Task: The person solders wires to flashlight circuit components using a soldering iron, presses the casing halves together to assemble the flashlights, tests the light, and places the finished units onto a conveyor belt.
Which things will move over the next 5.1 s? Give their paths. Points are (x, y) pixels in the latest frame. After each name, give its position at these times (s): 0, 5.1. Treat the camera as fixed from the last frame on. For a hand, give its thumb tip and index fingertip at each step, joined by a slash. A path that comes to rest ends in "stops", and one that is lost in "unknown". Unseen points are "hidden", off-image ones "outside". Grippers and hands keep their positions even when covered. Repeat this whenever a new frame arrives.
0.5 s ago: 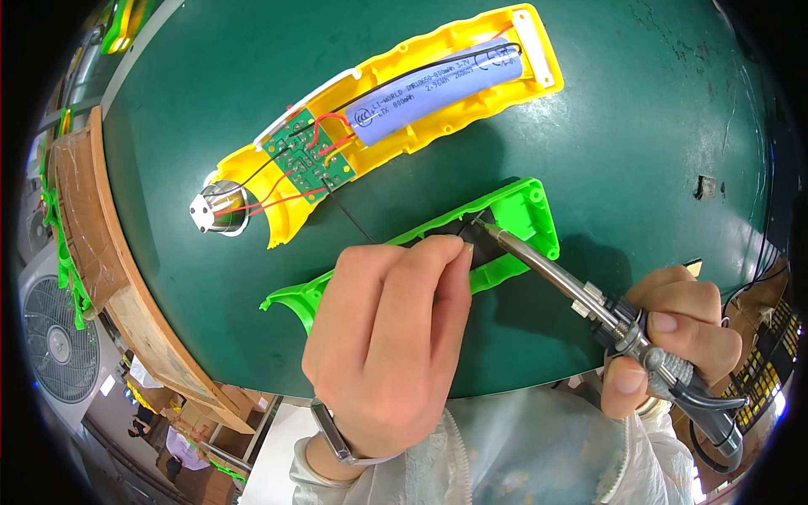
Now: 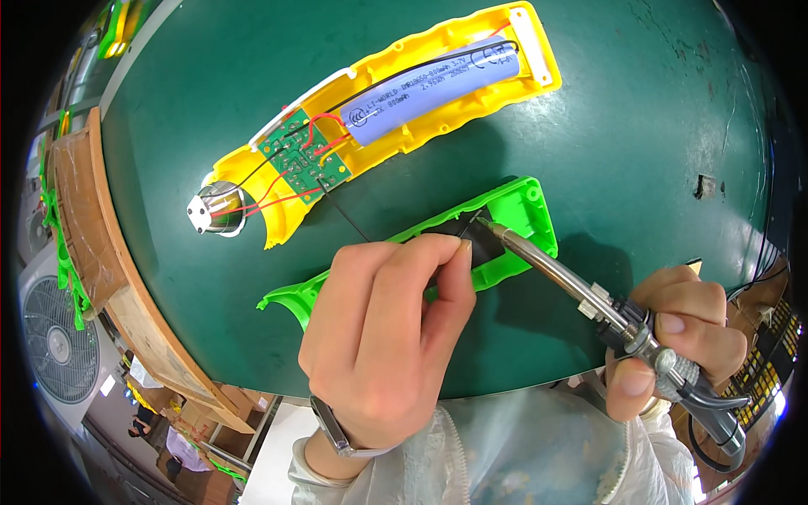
right hand: (582, 398)/(664, 328) (562, 406)/(656, 342)

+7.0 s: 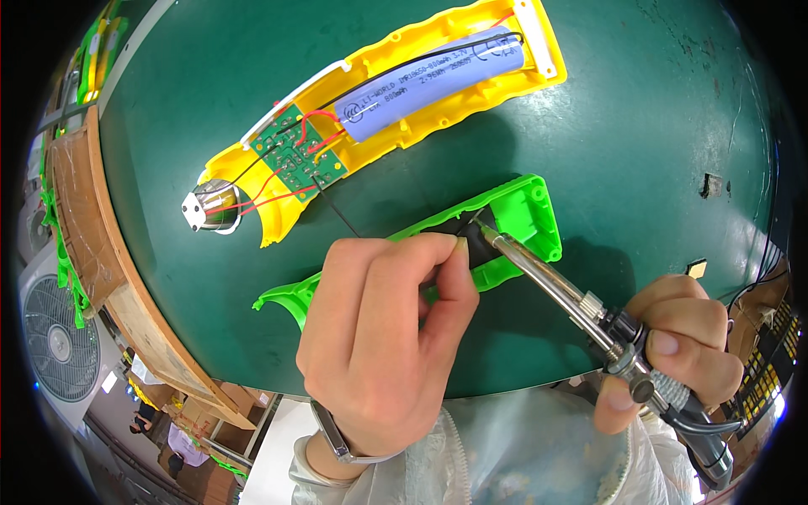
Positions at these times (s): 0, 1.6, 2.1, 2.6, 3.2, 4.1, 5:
right hand: (562, 410)/(661, 346) (553, 400)/(653, 334) (552, 398)/(654, 336) (557, 400)/(645, 338) (561, 393)/(646, 342) (569, 396)/(659, 348) (563, 410)/(651, 338)

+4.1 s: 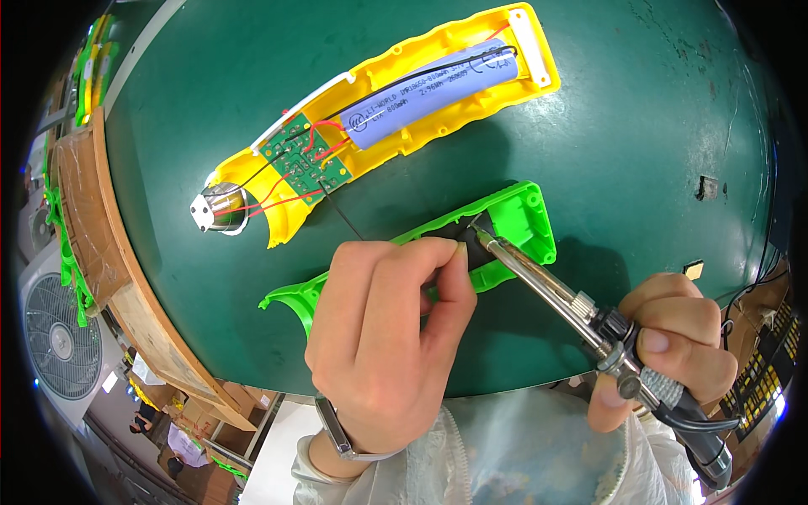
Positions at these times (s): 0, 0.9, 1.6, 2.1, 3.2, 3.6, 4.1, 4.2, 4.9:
soldering iron with solder feed tube: (607, 341) (607, 342) (609, 342) (619, 346) (635, 352) (615, 338) (609, 338) (609, 338) (626, 354)
right hand: (563, 393)/(650, 345) (557, 405)/(642, 335) (559, 399)/(651, 342) (567, 421)/(661, 354) (589, 431)/(673, 356) (567, 401)/(654, 340) (551, 398)/(647, 332) (550, 400)/(645, 336) (569, 426)/(666, 360)

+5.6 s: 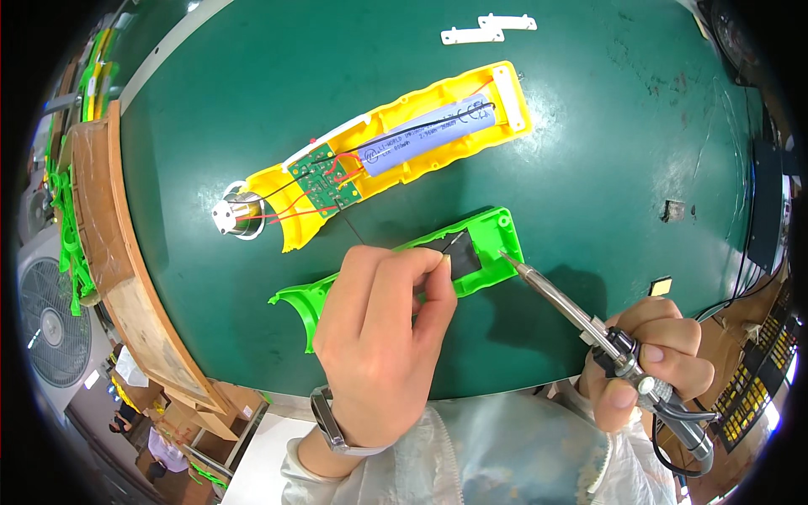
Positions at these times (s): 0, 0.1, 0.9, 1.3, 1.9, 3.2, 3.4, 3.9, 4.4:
soldering iron with solder feed tube: (615, 353) (615, 353) (614, 359) (777, 269) (719, 270) (730, 305) (670, 363) (589, 335) (574, 332)
thin black wire: (443, 250) (443, 251) (441, 258) (399, 264) (373, 261) (408, 257) (417, 252) (436, 248) (434, 246)
left hand: (425, 278)/(427, 267) (425, 279)/(427, 265) (424, 279)/(425, 269) (384, 280)/(381, 271) (360, 270)/(359, 265) (397, 273)/(395, 263) (409, 271)/(404, 258) (423, 276)/(417, 259) (420, 275)/(415, 258)
right hand: (588, 413)/(651, 357) (587, 412)/(651, 357) (577, 418)/(646, 364) (774, 281)/(782, 273) (720, 266)/(729, 273) (732, 317)/(740, 317) (665, 408)/(701, 365) (551, 358)/(624, 333) (526, 399)/(611, 326)

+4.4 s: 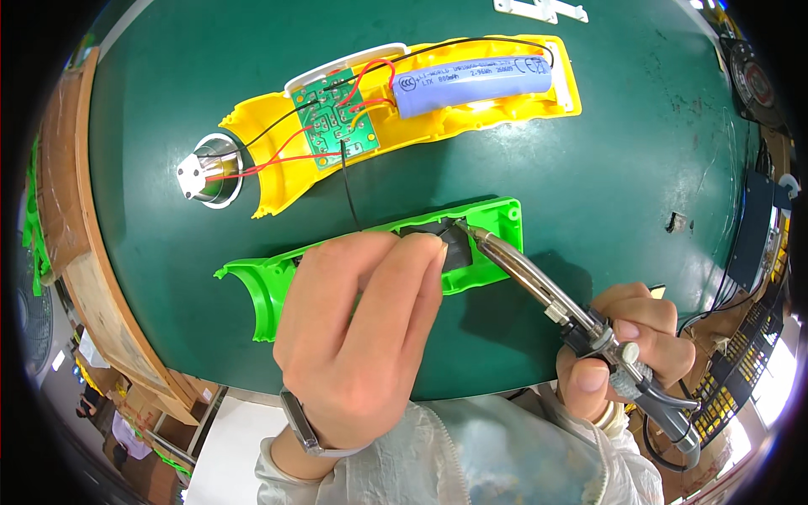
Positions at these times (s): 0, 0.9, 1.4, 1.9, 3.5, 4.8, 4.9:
left hand: (414, 266)/(417, 246) (405, 257)/(415, 244) stops
right hand: (542, 410)/(624, 332) (553, 398)/(627, 335) (549, 385)/(626, 337) unknown

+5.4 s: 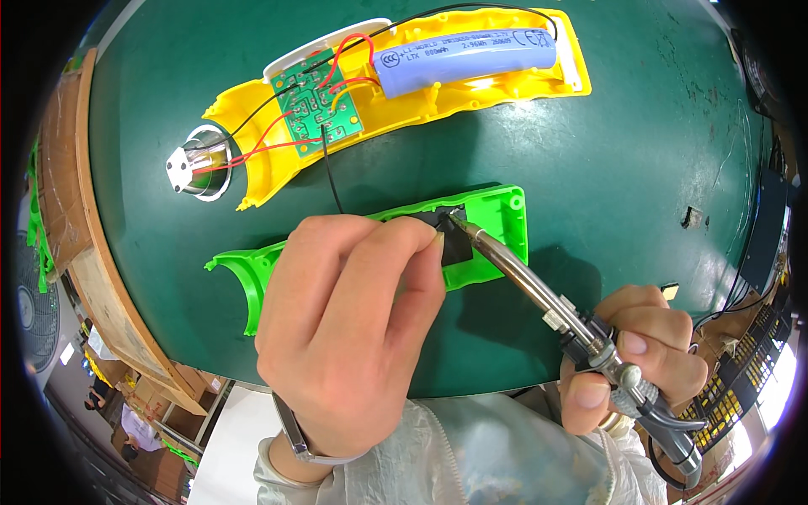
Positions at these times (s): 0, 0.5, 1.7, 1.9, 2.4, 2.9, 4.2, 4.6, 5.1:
soldering iron with solder feed tube: (590, 346) (589, 345) (611, 362) (621, 366) (668, 362) (702, 292) (708, 336) (696, 340) (644, 377)
yellow flashlight casing half with battery and circuit board: (381, 82) (381, 82) (381, 82) (381, 82) (381, 82) (397, 116) (375, 132) (366, 119) (366, 119)
green flashlight casing half with black panel: (381, 250) (381, 250) (381, 250) (381, 250) (381, 250) (381, 250) (456, 205) stops
thin black wire: hidden hidden (437, 229) (469, 190) stops
right hand: (535, 392)/(625, 344) (536, 395)/(617, 344) (580, 425)/(650, 365) (591, 432)/(653, 371) (694, 398)/(684, 337) (739, 282)/(722, 268) (735, 379)/(728, 304) (706, 371)/(715, 312) (638, 417)/(678, 353)

